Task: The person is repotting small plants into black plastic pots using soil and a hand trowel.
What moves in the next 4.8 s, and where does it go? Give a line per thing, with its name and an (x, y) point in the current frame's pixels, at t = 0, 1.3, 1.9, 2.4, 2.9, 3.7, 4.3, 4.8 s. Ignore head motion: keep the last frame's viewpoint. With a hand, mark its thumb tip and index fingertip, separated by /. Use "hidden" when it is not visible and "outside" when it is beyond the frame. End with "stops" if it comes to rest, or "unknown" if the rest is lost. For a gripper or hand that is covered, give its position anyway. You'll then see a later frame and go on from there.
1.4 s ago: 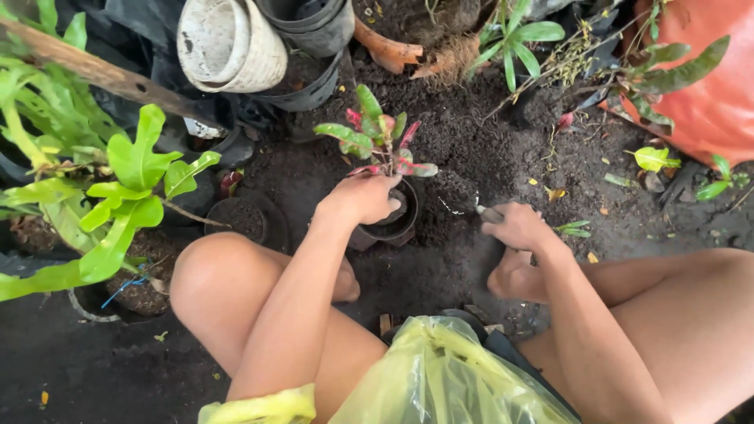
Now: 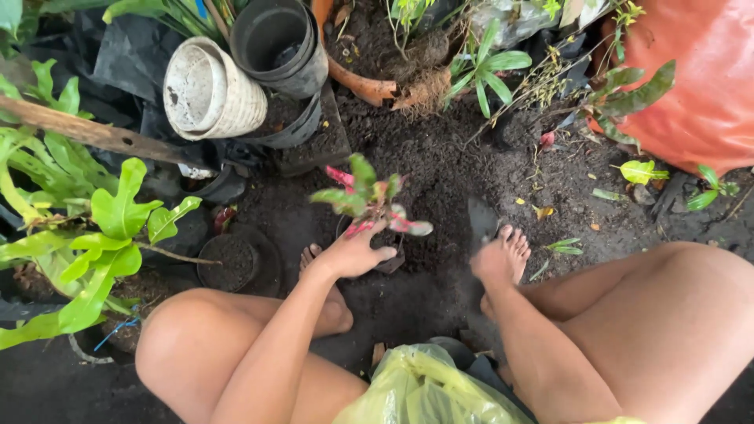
red and green leafy plant in black pot: (371, 214) (360, 204) (363, 197) (362, 199) (353, 206) stops
metal hand trowel: (483, 230) (448, 229) (389, 262) (388, 270) (492, 197) (441, 249) (423, 217) (419, 219)
left hand: (399, 249)/(389, 218) (383, 222)/(379, 204) (393, 201)/(383, 203) (394, 204)/(382, 205) (392, 199)/(384, 204) (388, 200)/(375, 204) (386, 207)/(376, 211) (387, 208)/(377, 214)
right hand: (487, 236)/(511, 229) (460, 250)/(472, 245) (401, 270)/(406, 268) (400, 276)/(400, 278) (495, 223)/(504, 204) (491, 253)/(495, 236) (444, 249)/(443, 223) (443, 248)/(438, 223)

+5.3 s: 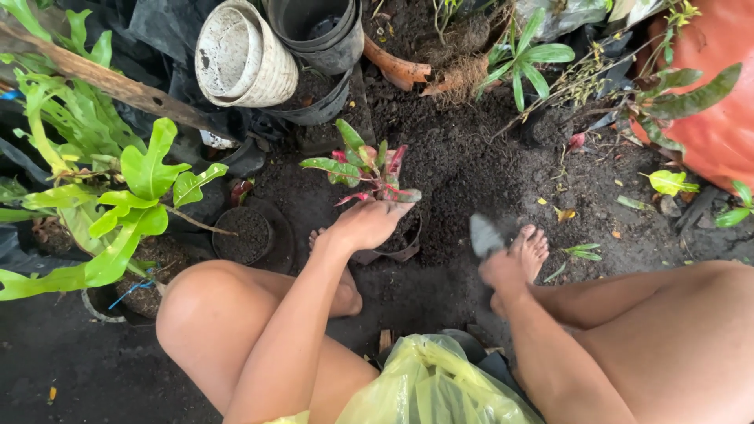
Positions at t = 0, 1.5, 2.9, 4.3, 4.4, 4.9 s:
red and green leafy plant in black pot: (379, 192) (382, 190) (391, 220) (396, 222) (396, 222) (410, 209)
metal hand trowel: (488, 243) (465, 243) (504, 199) (466, 228) (470, 224) (453, 201)
left hand: (411, 200)/(395, 211) (423, 190)/(408, 194) (400, 263)/(377, 234) (412, 251)/(386, 221) (404, 242)/(386, 216) (398, 215)/(387, 205)
right hand: (491, 257)/(511, 248) (478, 273)/(485, 257) (505, 225)/(519, 211) (466, 258)/(468, 238) (474, 258)/(473, 234) (478, 241)/(469, 209)

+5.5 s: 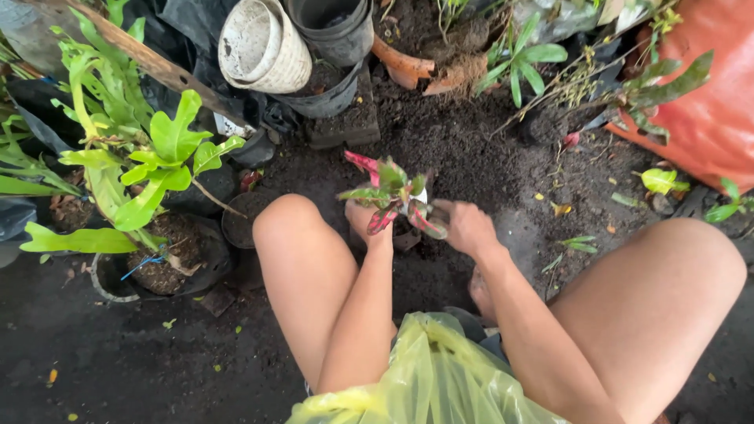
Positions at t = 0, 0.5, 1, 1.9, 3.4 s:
metal hand trowel: (423, 198) (484, 216) (445, 223) (447, 222) (419, 225)
left hand: (374, 196)/(373, 200) (396, 198)/(381, 198) (386, 223)/(393, 218) (408, 196)/(374, 183) (423, 222)/(397, 211)
right hand: (444, 230)/(436, 208) (470, 236)/(481, 231) (431, 237)/(439, 231) (440, 231)/(444, 229) (426, 256)/(433, 245)

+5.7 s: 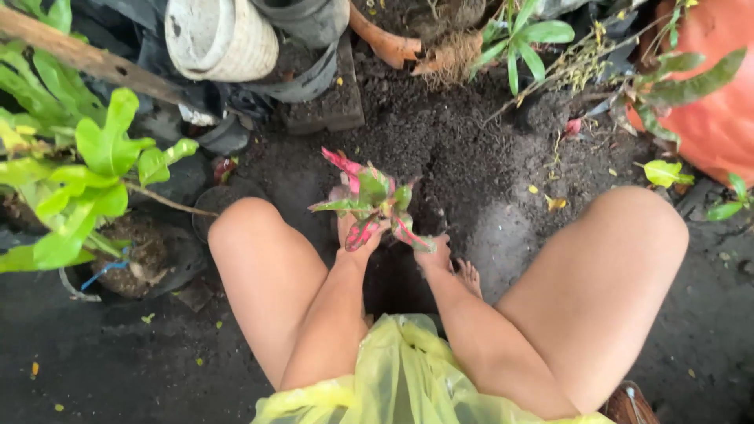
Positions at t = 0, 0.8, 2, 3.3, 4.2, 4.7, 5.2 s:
red and green leafy plant in black pot: (373, 206) (375, 186) (369, 190) (372, 191) (386, 191) (380, 195) (378, 201)
metal hand trowel: (439, 227) (445, 225) (399, 242) (438, 217) (412, 251) (476, 201) (462, 216)
left hand: (394, 213)/(373, 182) (394, 210)/(367, 183) (364, 169)/(341, 137) (384, 226)/(348, 202) (364, 217)/(344, 195) (374, 217)/(364, 190) (396, 216)/(376, 199)
right hand: (418, 239)/(440, 238) (436, 239)/(444, 236) (390, 257)/(410, 247) (435, 244)/(447, 235) (434, 261)/(437, 250) (486, 233)/(498, 215) (458, 242)/(466, 229)

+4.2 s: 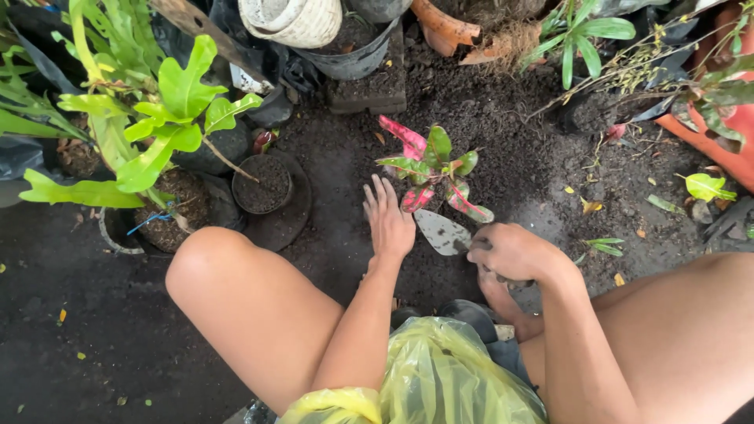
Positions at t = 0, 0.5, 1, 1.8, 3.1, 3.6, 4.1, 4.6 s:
metal hand trowel: (454, 239) (515, 200) (491, 218) (477, 220) (435, 223) (478, 212) (521, 170) (500, 188)
left hand: (404, 204)/(386, 180) (411, 206)/(404, 179) (436, 205)/(416, 187) (439, 202)/(418, 176) (393, 226)/(389, 194) (415, 220)/(406, 189) (439, 199)/(409, 176) (435, 198)/(410, 175)
right hand: (477, 250)/(477, 242) (526, 231)/(539, 215) (489, 241)/(497, 230) (475, 233)/(477, 232) (457, 243)/(459, 227) (504, 231)/(508, 215) (520, 211)/(535, 196) (490, 213)/(508, 189)

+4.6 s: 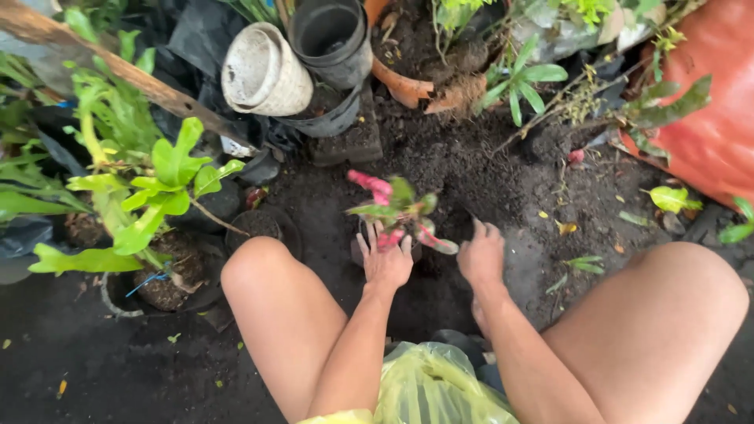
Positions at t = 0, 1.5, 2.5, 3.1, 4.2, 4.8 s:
red and green leafy plant in black pot: (396, 220) (396, 225) (325, 213) (309, 191) (332, 165) (332, 165)
metal hand trowel: (472, 221) (477, 240) stops
empty black plastic pot: (329, 33) (329, 33) (329, 33) (329, 33) (327, 24) (323, 0)
left hand: (409, 237)/(385, 219) (370, 230)/(358, 224) (308, 246)/(308, 245) (316, 223)/(312, 231) (306, 13)/(307, 8) (314, 12)/(311, 3)
right hand: (464, 246)/(477, 222) (413, 230)/(417, 223) (356, 215)/(356, 217) (447, 234)/(447, 237) (467, 188)/(462, 167) (470, 183)/(467, 162)

